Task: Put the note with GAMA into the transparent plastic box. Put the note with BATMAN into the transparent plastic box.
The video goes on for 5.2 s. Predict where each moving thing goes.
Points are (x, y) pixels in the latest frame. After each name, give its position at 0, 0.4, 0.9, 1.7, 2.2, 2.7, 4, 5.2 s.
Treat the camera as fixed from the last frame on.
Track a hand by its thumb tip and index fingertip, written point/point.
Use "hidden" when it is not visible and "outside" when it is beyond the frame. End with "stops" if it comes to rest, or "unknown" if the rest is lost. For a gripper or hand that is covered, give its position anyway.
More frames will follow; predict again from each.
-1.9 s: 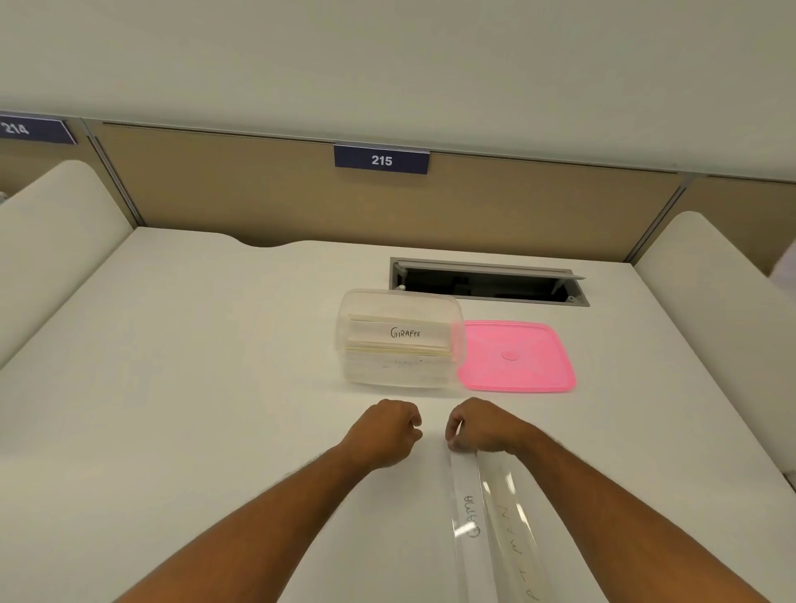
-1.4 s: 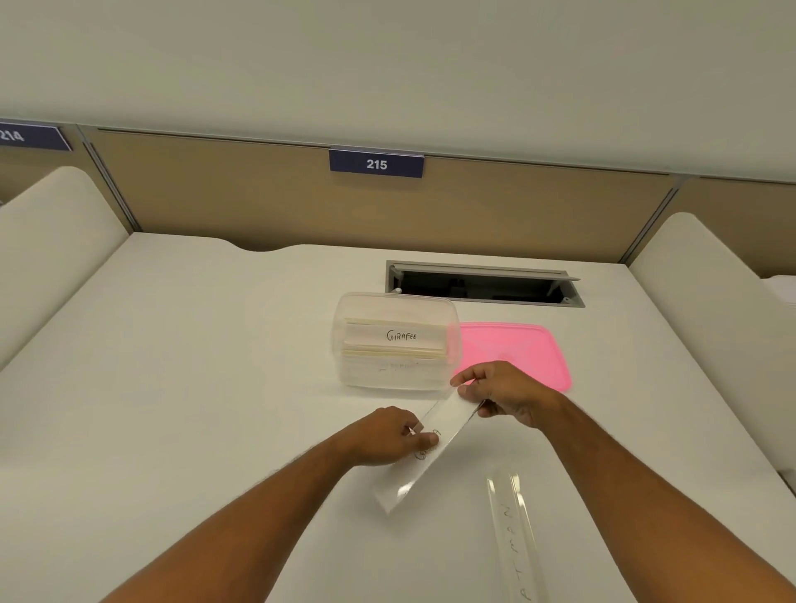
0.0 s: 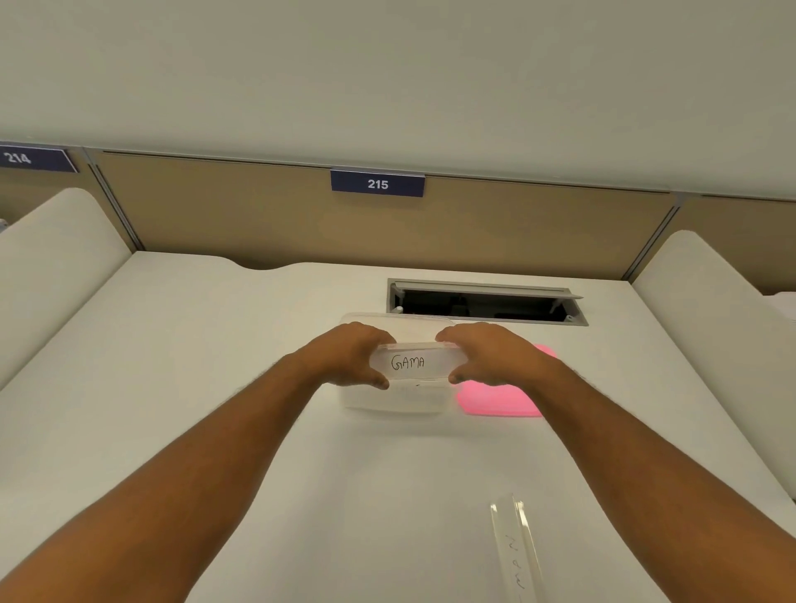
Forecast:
clear strip note labeled GAMA: (412, 363) (402, 357) (395, 378) (394, 386) stops
clear strip note labeled BATMAN: (519, 574) (519, 574) (519, 574) (519, 574) (519, 574) (519, 574) (458, 469) (418, 375)
left hand: (390, 383)/(396, 350) (370, 363)/(383, 333) (363, 376)/(371, 358) (364, 375)/(373, 358) (398, 361)/(403, 352) (413, 409)/(419, 414) (446, 455)/(430, 450) (395, 398)/(401, 354)
right hand: (450, 376)/(440, 343) (434, 365)/(432, 343) (428, 375)/(428, 362) (434, 377)/(433, 374) (430, 365)/(427, 356) (462, 419)/(473, 423) (502, 415)/(491, 414) (462, 395)/(455, 352)

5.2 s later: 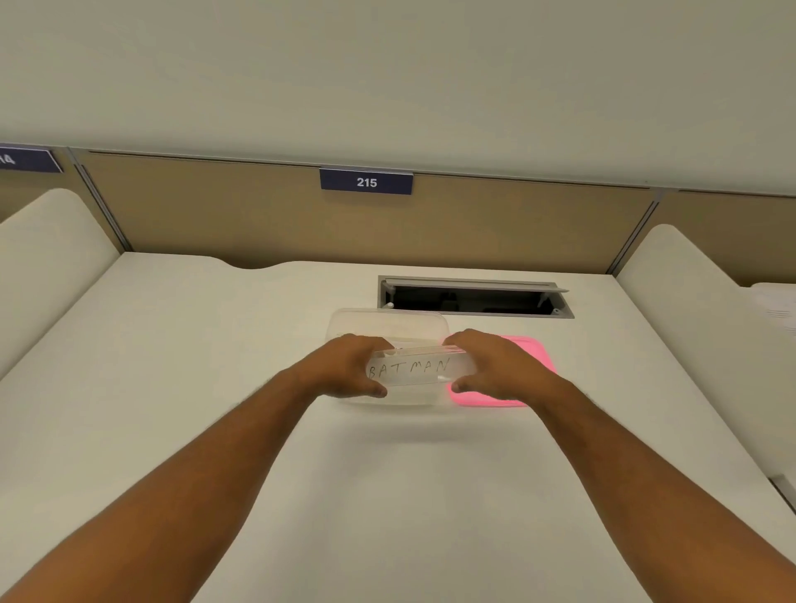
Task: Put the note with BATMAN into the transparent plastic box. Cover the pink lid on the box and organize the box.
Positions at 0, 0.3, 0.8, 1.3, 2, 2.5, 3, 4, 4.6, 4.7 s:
clear strip note labeled BATMAN: (409, 368) (401, 352) (394, 333) (390, 346) (388, 355) (386, 357) (386, 357) (386, 357) hidden hidden
pink plastic lid: (501, 370) (501, 370) (501, 370) (501, 370) (501, 370) (501, 370) (501, 370) (516, 340) (435, 296) (419, 310)
left hand: (386, 389)/(392, 347) (377, 373)/(385, 331) (365, 344)/(368, 311) (358, 354)/(353, 332) (347, 351)/(350, 341) (362, 338)/(360, 317) (356, 350)/(341, 322) (356, 362)/(343, 332) (360, 339)/(371, 337) (348, 350)/(358, 346)
right hand: (451, 385)/(444, 343) (440, 365)/(434, 326) (425, 345)/(425, 310) (423, 353)/(425, 329) (428, 347)/(421, 339) (434, 330)/(430, 323) (467, 396)/(466, 390) (500, 348)/(498, 351) (504, 303)/(498, 301) (484, 322)/(482, 320)

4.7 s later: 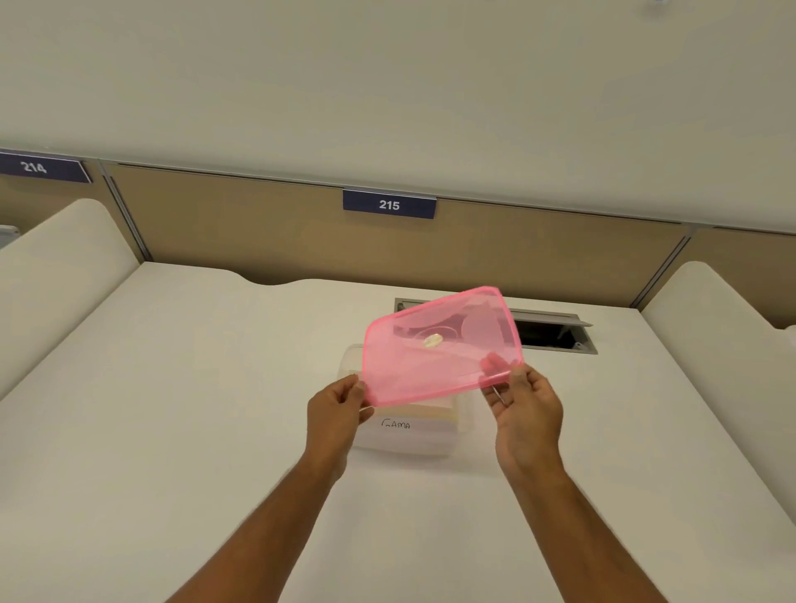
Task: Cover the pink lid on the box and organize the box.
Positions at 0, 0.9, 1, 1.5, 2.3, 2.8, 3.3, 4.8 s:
pink plastic lid: (438, 344) (402, 385) (402, 384) (402, 385) (401, 391) (401, 394) (401, 395) (402, 389)
left hand: (361, 384)/(372, 381) (336, 399)/(342, 391) (337, 398)/(342, 400) (349, 377)/(327, 359) (363, 339)/(359, 346) (360, 334)/(357, 344) (360, 334)/(357, 344) (333, 369)/(332, 385)
right hand: (507, 364)/(505, 361) (463, 426)/(465, 419) (463, 424)/(463, 420) (458, 402)/(478, 382) (453, 335)/(452, 344) (459, 348)/(456, 350) (462, 340)/(457, 358) (482, 378)/(473, 400)

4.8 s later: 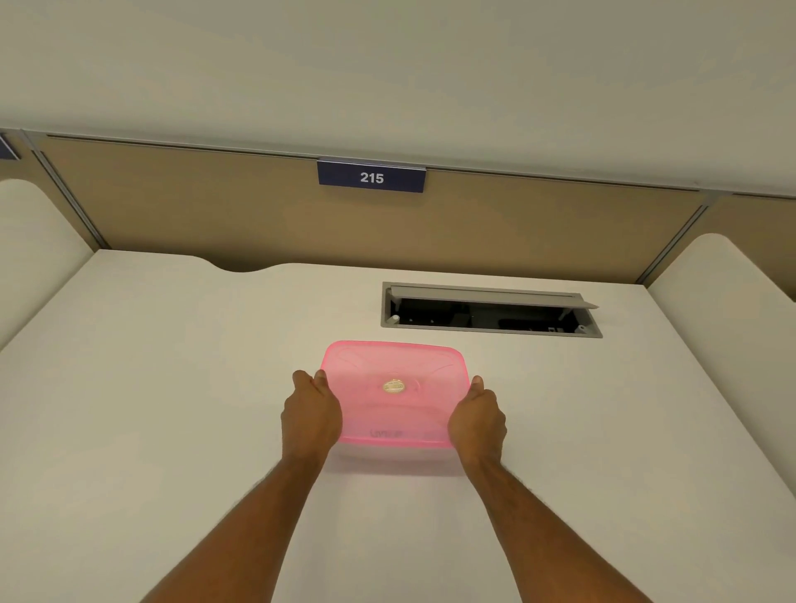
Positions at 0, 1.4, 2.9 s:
left hand: (315, 374)/(315, 391) (336, 330)/(336, 345) (386, 392)/(368, 350)
right hand: (483, 379)/(473, 401) (454, 333)/(447, 350) (403, 393)/(420, 353)

